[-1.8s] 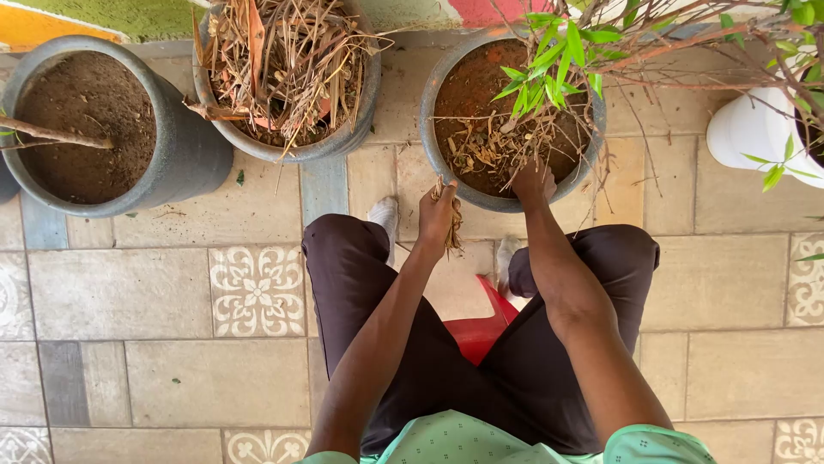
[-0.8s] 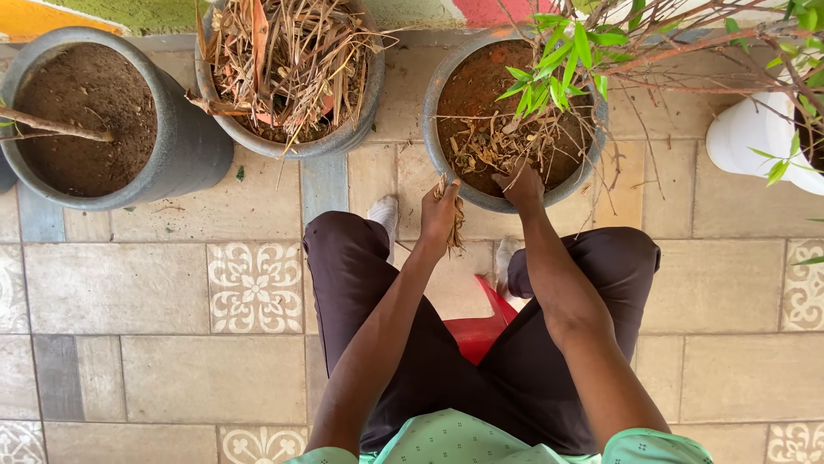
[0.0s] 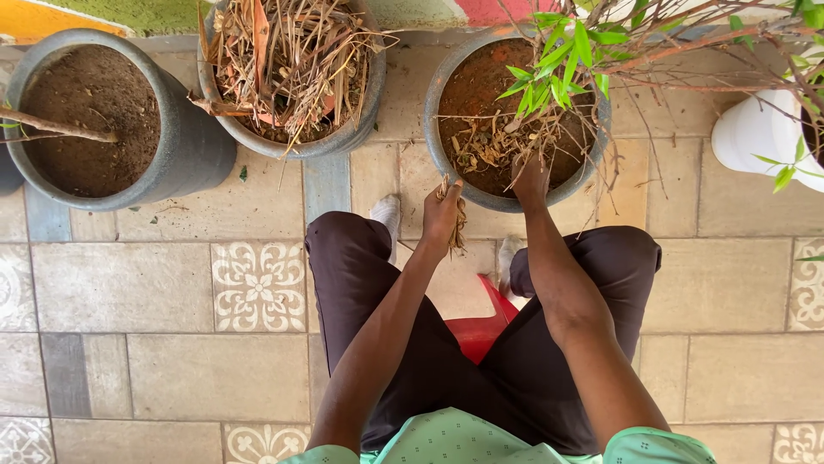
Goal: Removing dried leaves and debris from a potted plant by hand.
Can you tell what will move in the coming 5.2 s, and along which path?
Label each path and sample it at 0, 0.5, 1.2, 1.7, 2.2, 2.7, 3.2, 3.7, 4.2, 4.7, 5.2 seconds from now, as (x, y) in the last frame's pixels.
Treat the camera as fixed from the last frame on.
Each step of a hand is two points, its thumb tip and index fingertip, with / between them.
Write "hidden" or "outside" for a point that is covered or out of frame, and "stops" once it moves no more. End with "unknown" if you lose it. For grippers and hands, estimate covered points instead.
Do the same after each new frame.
handful of dried leaf bits: (520, 150) (515, 154) (523, 151) (501, 155) (506, 156) (513, 155) (487, 160) (500, 154) (482, 156) (492, 155) (493, 151)
right hand: (517, 155)/(526, 150) (506, 166)/(522, 155) (517, 153)/(526, 162) (486, 170)/(496, 145) (494, 166)/(506, 162) (506, 153)/(506, 170) (471, 168)/(491, 154) (492, 161)/(496, 151) (469, 172)/(481, 148) (481, 155)/(494, 173) (481, 161)/(494, 134)

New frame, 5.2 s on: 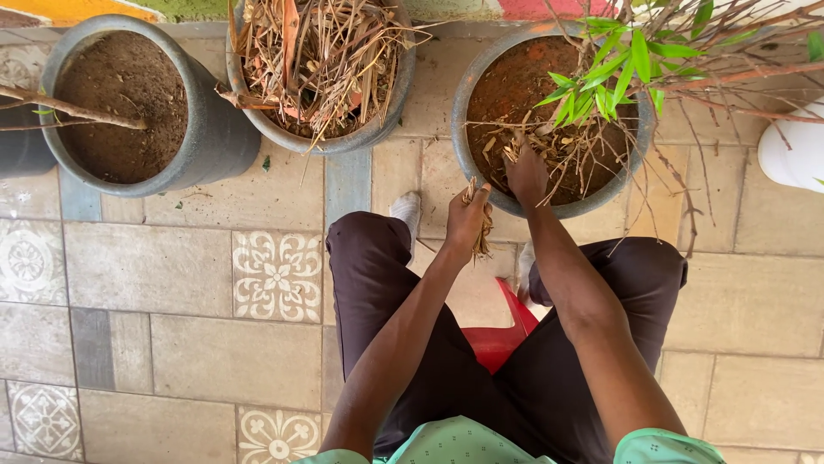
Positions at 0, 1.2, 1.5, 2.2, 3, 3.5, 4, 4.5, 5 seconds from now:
bundle of dried leaves and twigs: (483, 224) (481, 219) (478, 217) (476, 218) (473, 214) (476, 214) (467, 217) (481, 229) (473, 248)
handful of dried leaf bits: (516, 147) (527, 138) (521, 151) (515, 153) (523, 142) (517, 137) (534, 141) (549, 146) (561, 155)
left hand: (487, 186)/(488, 199) (485, 180)/(486, 193) (482, 178)/(483, 191) (480, 179)/(481, 193) (478, 177)/(478, 190) (482, 178)/(481, 195) (476, 183)/(472, 199) (481, 190)/(480, 207) (477, 214)/(475, 228)
right hand: (503, 157)/(519, 129) (520, 144)/(518, 155) (508, 155)/(517, 158) (503, 161)/(512, 165) (512, 145)/(536, 132) (505, 145)/(527, 140) (524, 139)/(530, 134) (554, 134)/(544, 133) (575, 139)/(564, 136)

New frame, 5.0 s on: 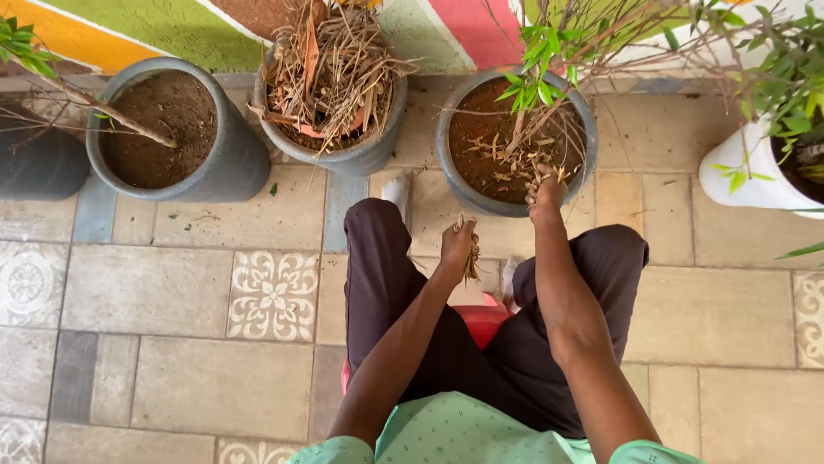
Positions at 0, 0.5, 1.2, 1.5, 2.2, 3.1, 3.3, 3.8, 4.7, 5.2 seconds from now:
bundle of dried leaves and twigs: (471, 250) (467, 249) (464, 248) (464, 246) (499, 221) (436, 200) (437, 200) (461, 212) (466, 210) (471, 217)
handful of dried leaf bits: (538, 183) (563, 165) (552, 159) (552, 156) (522, 161) hidden hidden hidden hidden hidden
left hand: (474, 220)/(473, 233) (472, 219)/(471, 232) (472, 218)/(468, 233) (471, 217)/(468, 232) (483, 179)/(505, 200) (457, 181)/(445, 180) (454, 189)/(448, 196) (454, 180)/(481, 172) (462, 182)/(485, 179) (463, 179)/(485, 190)
right hand: (547, 169)/(539, 168) (577, 133)/(571, 136) (547, 138)/(548, 163) (547, 136)/(548, 165) (550, 138)/(542, 147) (440, 184)/(440, 181) (441, 189)/(439, 188) (458, 213)/(458, 209) (462, 201)/(468, 171) (460, 197)/(468, 180)

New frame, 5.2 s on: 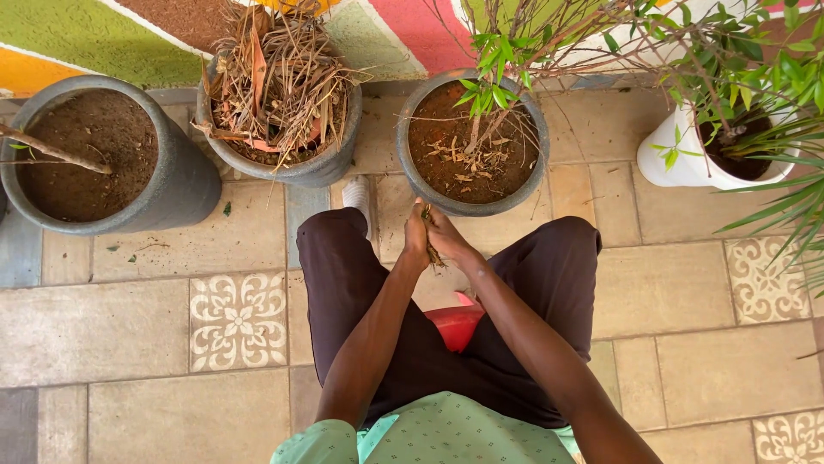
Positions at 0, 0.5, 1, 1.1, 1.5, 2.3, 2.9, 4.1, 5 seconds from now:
left hand: (418, 200)/(441, 208) (414, 199)/(434, 206) (413, 197)/(428, 213) (414, 198)/(428, 214) (412, 202)/(429, 215) (410, 204)/(423, 219) (408, 206)/(414, 221) (410, 210)/(413, 226) (424, 193)/(425, 208)
right hand: (417, 217)/(423, 200) (425, 214)/(425, 206) (428, 222)/(425, 217) (428, 222)/(424, 218) (423, 224)/(420, 221) (423, 228)/(421, 226) (420, 237)/(417, 232) (420, 235)/(416, 232) (444, 202)/(444, 216)

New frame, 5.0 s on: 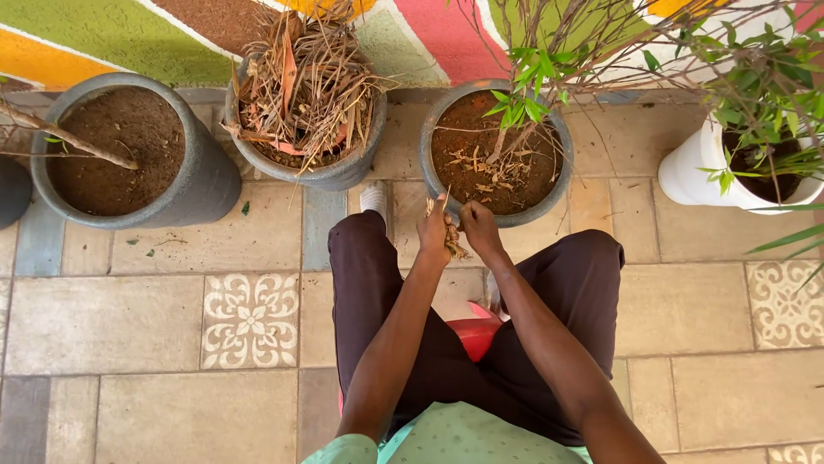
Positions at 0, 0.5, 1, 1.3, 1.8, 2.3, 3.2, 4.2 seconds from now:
bundle of dried leaves and twigs: (449, 231) (439, 231) (444, 224) (443, 218) (445, 220) (437, 225) (434, 226) (433, 215)
left hand: (443, 195)/(444, 211) (441, 193)/(441, 211) (441, 188)/(441, 208) (439, 185)/(442, 202) (437, 186)/(442, 205) (429, 192)/(434, 206) (432, 194)/(434, 210) (432, 181)/(432, 200)
right hand: (462, 206)/(462, 220) (503, 170)/(505, 179) (498, 197)/(495, 191) (485, 186)/(485, 181) (479, 184)/(488, 187) (498, 213)/(496, 207) (473, 202)/(492, 181) (481, 187)/(492, 186)

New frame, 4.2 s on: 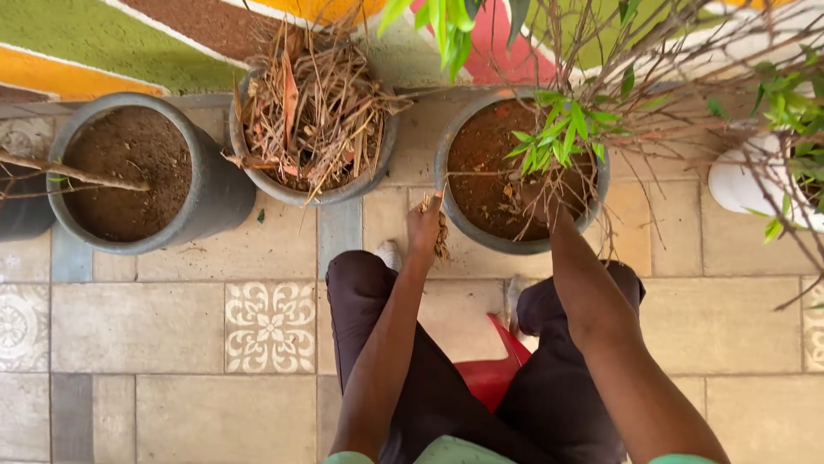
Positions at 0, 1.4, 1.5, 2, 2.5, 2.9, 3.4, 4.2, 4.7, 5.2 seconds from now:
right hand: (498, 184)/(512, 182) (501, 176)/(513, 187) (500, 177)/(514, 185) (504, 192)/(516, 187) (517, 186)/(532, 187) (537, 193)/(553, 192) (555, 221)/(570, 216) (519, 189)/(531, 181) (533, 205)/(538, 183) (530, 210)/(542, 185)

